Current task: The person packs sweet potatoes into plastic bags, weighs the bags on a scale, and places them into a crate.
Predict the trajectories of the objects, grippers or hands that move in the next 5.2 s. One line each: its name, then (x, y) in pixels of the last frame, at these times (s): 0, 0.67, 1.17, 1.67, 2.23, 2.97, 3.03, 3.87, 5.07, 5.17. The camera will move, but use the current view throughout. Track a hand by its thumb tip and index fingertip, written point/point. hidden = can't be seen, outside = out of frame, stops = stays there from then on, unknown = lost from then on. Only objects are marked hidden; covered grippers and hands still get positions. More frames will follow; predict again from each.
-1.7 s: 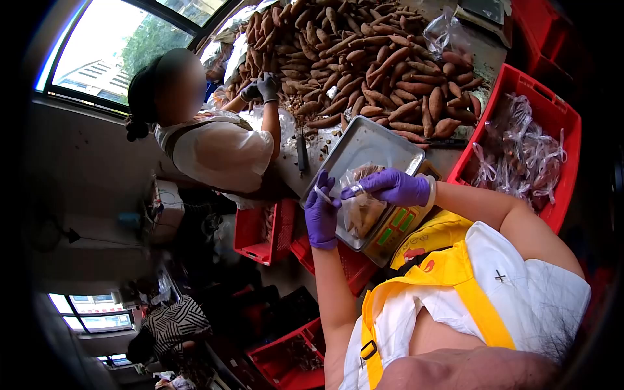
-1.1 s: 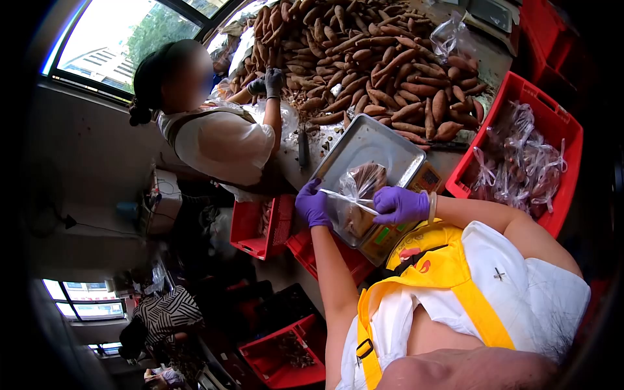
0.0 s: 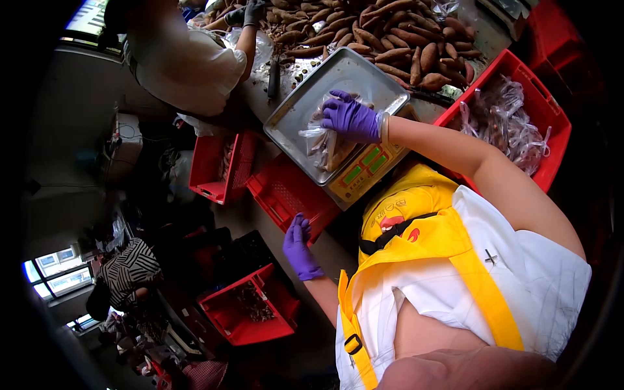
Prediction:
clear plastic bag of sweet potatoes: (332, 135) (446, 106) (514, 156) (488, 136) hidden hidden hidden hidden hidden hidden
clear plastic bag of sweet potatoes: (452, 10) (452, 10) (452, 10) (452, 10) (452, 5) outside outside (342, 104) (351, 112) (354, 110)
left hand: (299, 226)/(299, 217) (409, 152)/(399, 125) (405, 153)/(406, 141) (393, 153)/(394, 143) (335, 152)/(333, 143) (331, 121)/(322, 102) (335, 118)/(324, 96) (314, 176)/(295, 158) (290, 143)/(283, 131) (287, 145)/(283, 128)
right hand: (336, 128)/(318, 122) (465, 85)/(454, 83) (525, 153)/(522, 154) (482, 152)/(487, 150) outside outside outside (395, 91)/(393, 54) (405, 114)/(394, 89) (407, 113)/(403, 98)

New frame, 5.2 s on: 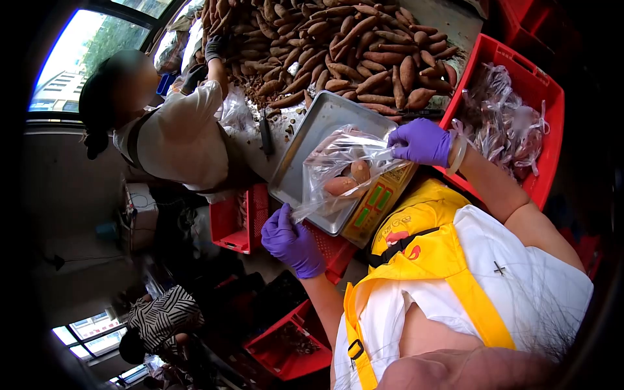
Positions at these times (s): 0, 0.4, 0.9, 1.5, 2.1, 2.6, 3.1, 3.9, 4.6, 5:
clear plastic bag of sweet potatoes: (343, 171) (335, 168) (332, 164) (333, 185) (298, 312) (290, 333) (284, 295) (339, 225) (342, 183) (349, 185)
slender tapered sweet potato: hidden hidden hidden (331, 184) (330, 151) (330, 143) (327, 151) (153, 231) hidden hidden
left hand: (291, 217)/(283, 205) (300, 197)/(279, 181) (288, 223)/(290, 192) (291, 231)/(277, 194) (244, 381)/(218, 352) outside/(230, 386) outside/(181, 368) (310, 232)/(306, 206) (301, 243)/(283, 218) (376, 219)/(300, 201)
right hand: (395, 157)/(388, 139) (356, 117)/(346, 138) (327, 187)/(324, 180) (345, 196)/(343, 182) (336, 156)/(320, 132) (359, 110)/(361, 83) (336, 156)/(319, 135) (193, 226)/(161, 203) (381, 172)/(369, 165) (381, 175)/(368, 172)

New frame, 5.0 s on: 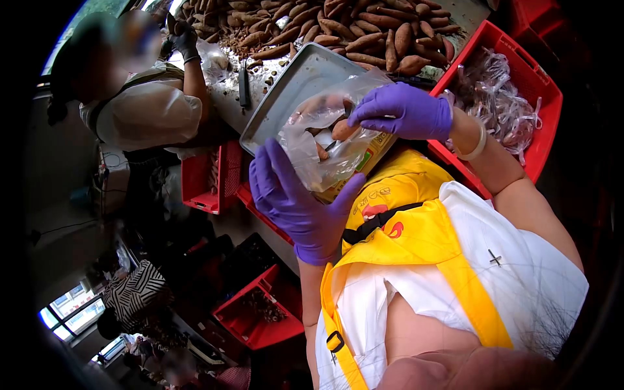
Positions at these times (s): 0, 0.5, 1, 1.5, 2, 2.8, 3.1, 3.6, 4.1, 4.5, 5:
clear plastic bag of sweet potatoes: (330, 135) (328, 110) (349, 90) (353, 77) (349, 78) (315, 97) (305, 123) (314, 125) (323, 142) (289, 287) (257, 297)
slender reddish sweet potato: hidden hidden hidden hidden outside (297, 119) (316, 123) (316, 129) (314, 133) (307, 101) (323, 117)
left hand: (359, 172)/(272, 140) (225, 180)/(242, 157) (264, 142)/(277, 128) (282, 122)/(295, 118) (278, 116)/(287, 113) (230, 139)/(239, 114) (251, 167)/(244, 150) (245, 194)/(224, 183) (249, 175)/(262, 155) (192, 368)/(186, 319) (212, 374)/(206, 349)
right hand: (368, 126)/(354, 121) (325, 111)/(305, 92) (386, 22)/(384, 16) (377, 3)/outside outside (310, 129)/(295, 120) (334, 117)/(320, 108) (402, 81)/(405, 55) (319, 140)/(301, 140) (324, 111)/(312, 94) (332, 84)/(318, 54)

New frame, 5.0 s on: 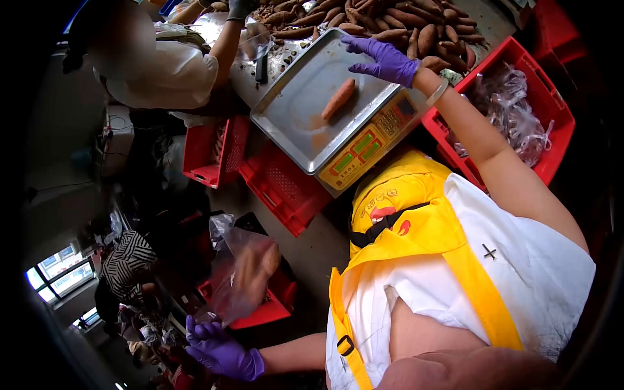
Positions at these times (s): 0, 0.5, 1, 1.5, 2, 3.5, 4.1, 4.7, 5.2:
clear plastic bag of sweet potatoes: (246, 271) (271, 174) (339, 101) (324, 106) (334, 97) (324, 124) (319, 121) (314, 129) (315, 117)
slender reddish sweet potato: (338, 99) (345, 64) (316, 104) hidden hidden hidden hidden hidden hidden
left hand: (187, 347)/(185, 319) (127, 290)/(164, 182) (241, 145)/(265, 110) (254, 155)/(277, 131) (256, 151)/(279, 123) (307, 101)/(304, 88) (291, 125)/(287, 124) (284, 102)/(286, 85) (270, 108)/(265, 100)
right hand: (352, 69)/(343, 38) (351, 76)/(345, 63) (328, 108)/(312, 96) (366, 70)/(360, 40) (309, 150)/(302, 146) (311, 94)/(288, 79) (369, 122)/(368, 116) (348, 101)/(323, 94) (355, 87)/(369, 90)

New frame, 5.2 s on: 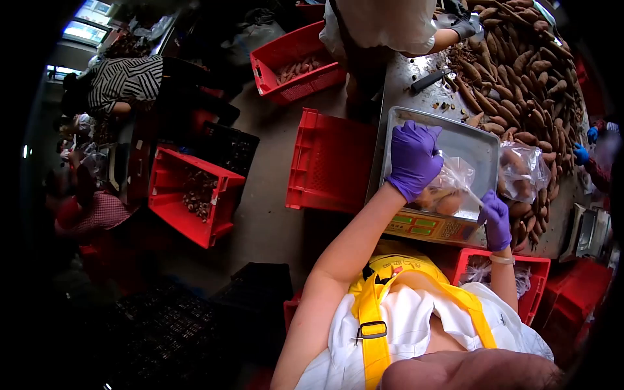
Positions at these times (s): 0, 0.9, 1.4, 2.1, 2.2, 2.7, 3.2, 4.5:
clear plastic bag of sweet potatoes: (444, 188) (491, 192) (485, 199) (444, 186) (452, 193) (481, 235) (512, 316) (485, 312)
left hand: (437, 147)/(441, 138) (295, 202)/(298, 196) (313, 199)/(317, 193) (441, 195)/(443, 155) (454, 183)/(452, 180) (501, 224)/(490, 214) (527, 297)/(522, 288) (462, 255)/(459, 252)
right hand: (483, 209)/(485, 219) (512, 193)/(509, 188) (508, 210)/(504, 206) (481, 201)/(474, 203) (480, 205)/(473, 206) (458, 219)/(466, 208) (513, 326)/(512, 321) (477, 275)/(480, 277)

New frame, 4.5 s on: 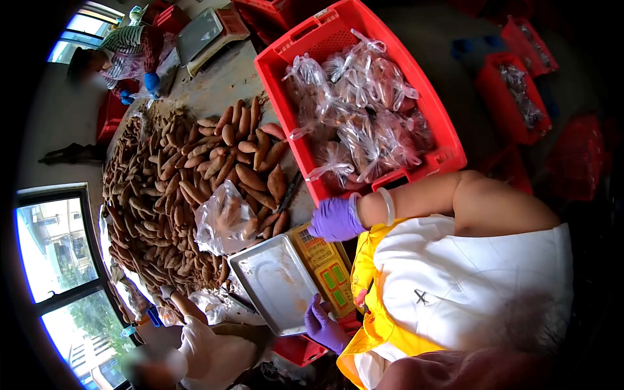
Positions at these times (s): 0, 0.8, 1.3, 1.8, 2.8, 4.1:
clear plastic bag of sweet potatoes: (226, 219) (224, 227) (202, 279) (280, 305) (267, 338) (255, 328)
left hand: (316, 306)/(317, 299) (325, 335)/(326, 329) (285, 347)/(285, 341) (273, 347)/(274, 344) (296, 360)/(288, 365) (249, 368)/(245, 354)
right hand: (326, 239)/(326, 228) (210, 236)/(191, 227) (172, 343)/(173, 339) (215, 355)/(227, 358) (265, 321)/(225, 292) (274, 285)/(273, 286)

